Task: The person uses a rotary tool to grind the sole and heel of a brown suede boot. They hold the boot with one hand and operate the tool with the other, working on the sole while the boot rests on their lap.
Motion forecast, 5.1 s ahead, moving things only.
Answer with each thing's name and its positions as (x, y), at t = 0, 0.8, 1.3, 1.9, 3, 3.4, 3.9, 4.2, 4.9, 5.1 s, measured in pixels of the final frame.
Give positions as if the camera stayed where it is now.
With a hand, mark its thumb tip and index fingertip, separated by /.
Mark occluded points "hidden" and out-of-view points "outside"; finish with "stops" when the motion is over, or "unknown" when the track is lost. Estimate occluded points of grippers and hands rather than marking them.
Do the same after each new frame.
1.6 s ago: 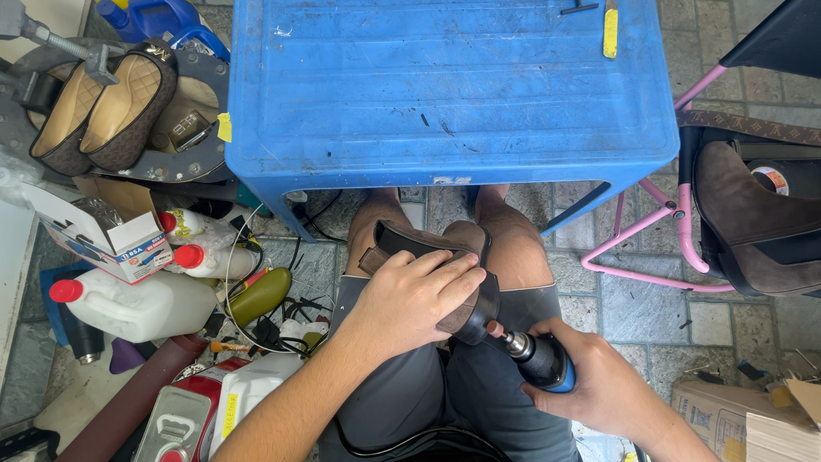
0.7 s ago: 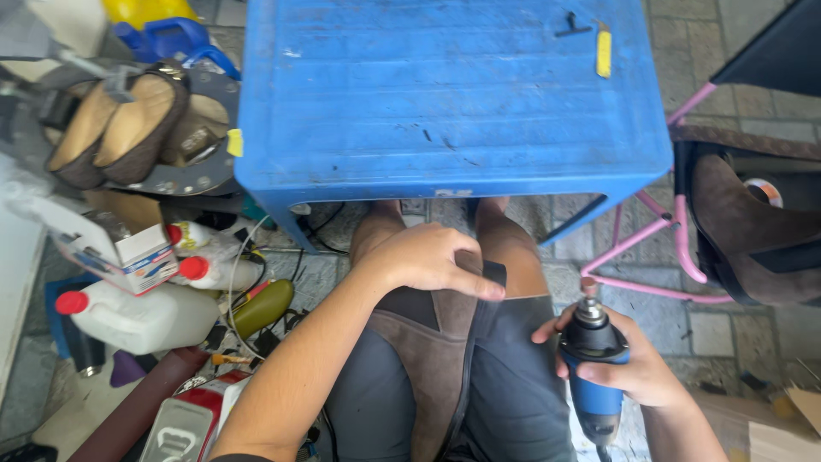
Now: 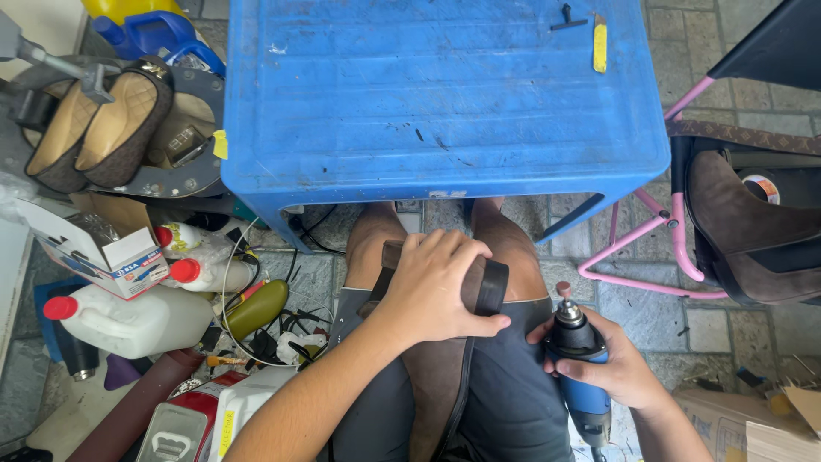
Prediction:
brown suede boot: (443, 344) (461, 278) (450, 299) (426, 291) (436, 246) (434, 246) (447, 230) stops
blue and black rotary tool: (581, 370) (611, 339) (597, 349) (607, 332) (588, 311) (569, 308) (561, 296) (554, 292) stops
left hand: (503, 325)/(483, 253) (389, 287)/(358, 237) (439, 331)/(441, 255) (446, 328)/(468, 263) (500, 324)/(413, 219) (461, 301)/(384, 195) (484, 281)/(475, 234) (482, 276)/(478, 232) (483, 278)/(483, 246) (482, 278)/(483, 248)
right hand: (560, 365)/(548, 325) (643, 316)/(597, 294) (612, 336)/(575, 298) (629, 314)/(592, 279) (568, 346)/(573, 291) (559, 337)/(562, 286) (553, 324)/(559, 276) (550, 319)/(555, 272) (553, 319)/(550, 267) (553, 321)/(553, 274)

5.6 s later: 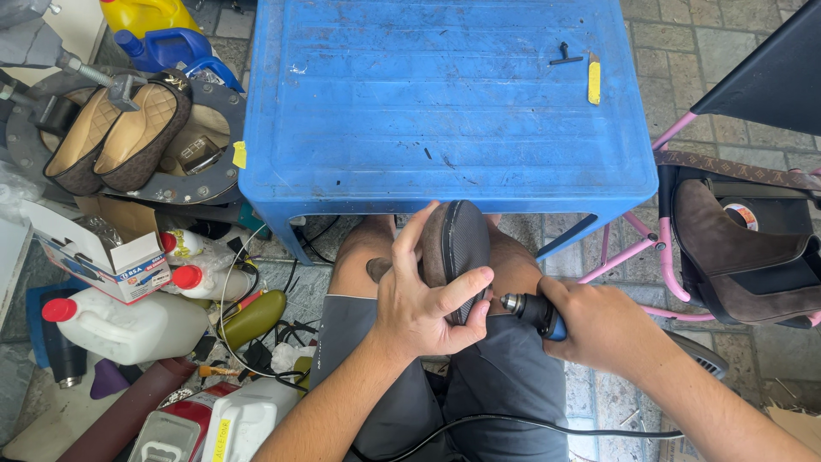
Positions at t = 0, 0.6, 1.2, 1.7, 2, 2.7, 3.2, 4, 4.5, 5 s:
blue and black rotary tool: (548, 317) (545, 320) (540, 335) (543, 333) (542, 344) (555, 320) (551, 310) (549, 316) (549, 312) (547, 322)
right hand: (549, 343)/(550, 302) (550, 349)/(547, 305) (552, 362)/(544, 317) (554, 365)/(544, 320) (555, 374)/(536, 319) (553, 348)/(556, 307) (556, 336)/(556, 295) (554, 342)/(552, 301) (553, 341)/(553, 300) (556, 350)/(552, 305)

